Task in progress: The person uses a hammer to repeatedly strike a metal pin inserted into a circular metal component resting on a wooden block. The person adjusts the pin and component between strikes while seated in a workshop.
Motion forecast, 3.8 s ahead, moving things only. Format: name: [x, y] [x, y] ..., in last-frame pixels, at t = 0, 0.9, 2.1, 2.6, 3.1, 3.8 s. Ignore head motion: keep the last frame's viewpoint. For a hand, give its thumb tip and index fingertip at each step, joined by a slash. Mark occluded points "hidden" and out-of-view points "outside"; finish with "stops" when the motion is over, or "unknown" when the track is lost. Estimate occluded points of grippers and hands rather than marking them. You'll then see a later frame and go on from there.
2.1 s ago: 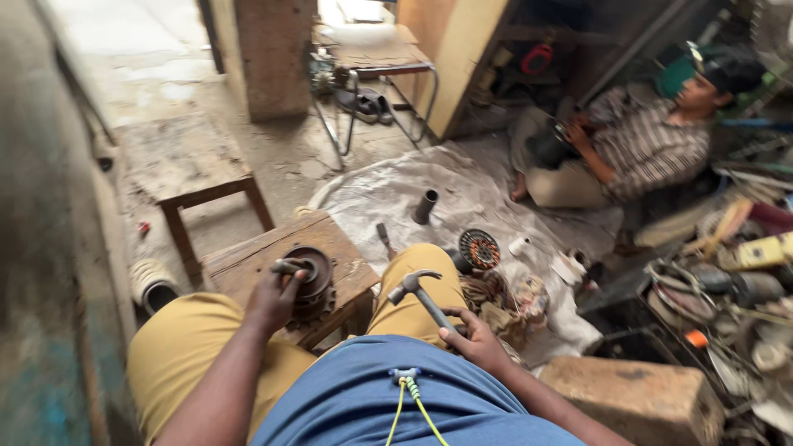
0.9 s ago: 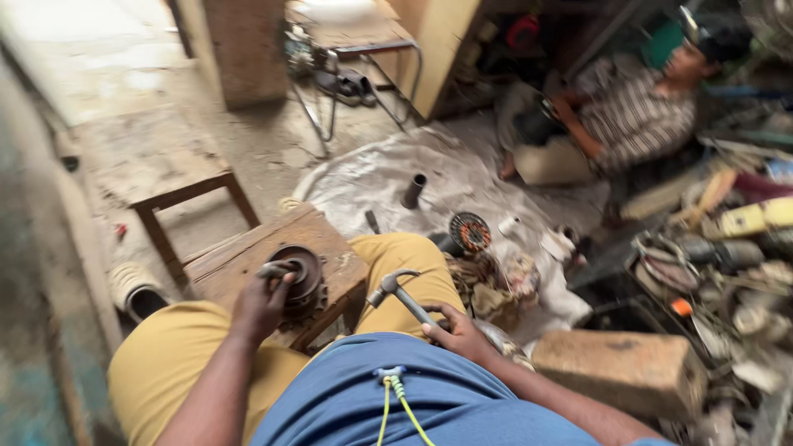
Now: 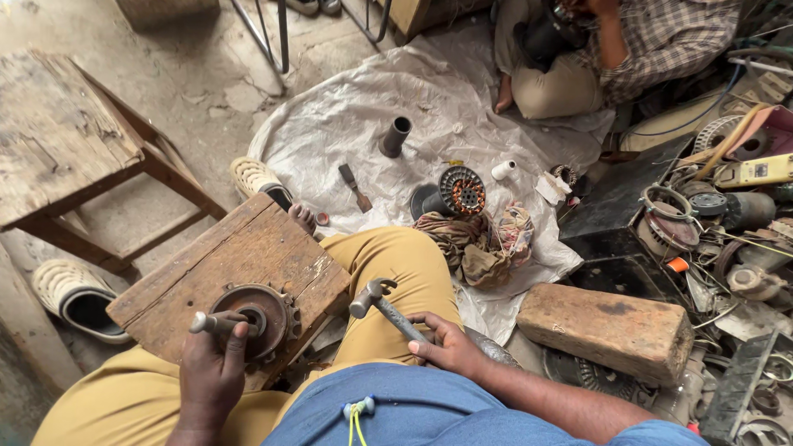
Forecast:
claw hammer with metal handle: [398, 321] [411, 320] [361, 324] [367, 324] stops
metal pin: [221, 325] [228, 335] [224, 343] [225, 336] [210, 339] [214, 336]
left hand: [243, 325]/[239, 325] [239, 341]/[237, 329] [244, 346]/[239, 338] [237, 340]/[241, 329] [221, 339]/[227, 328] [227, 339]/[229, 327]
right hand: [411, 345]/[403, 322] [429, 327]/[418, 316] [341, 292]/[350, 257] [380, 243]/[356, 238] [334, 272]/[325, 245] [325, 286]/[316, 274]

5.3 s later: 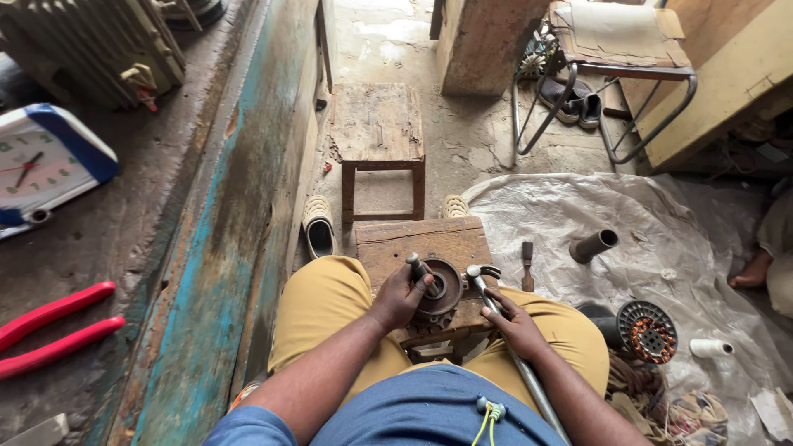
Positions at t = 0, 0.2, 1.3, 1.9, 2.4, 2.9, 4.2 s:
claw hammer with metal handle: [506, 327] [507, 329] [519, 353] [507, 345] [510, 335] [511, 335] [517, 338]
right hand: [487, 314]/[486, 293] [486, 313]/[486, 293] [555, 287]/[528, 279] [485, 325]/[491, 305] [480, 329]/[489, 310] [485, 324]/[487, 311] [491, 326]/[491, 310]

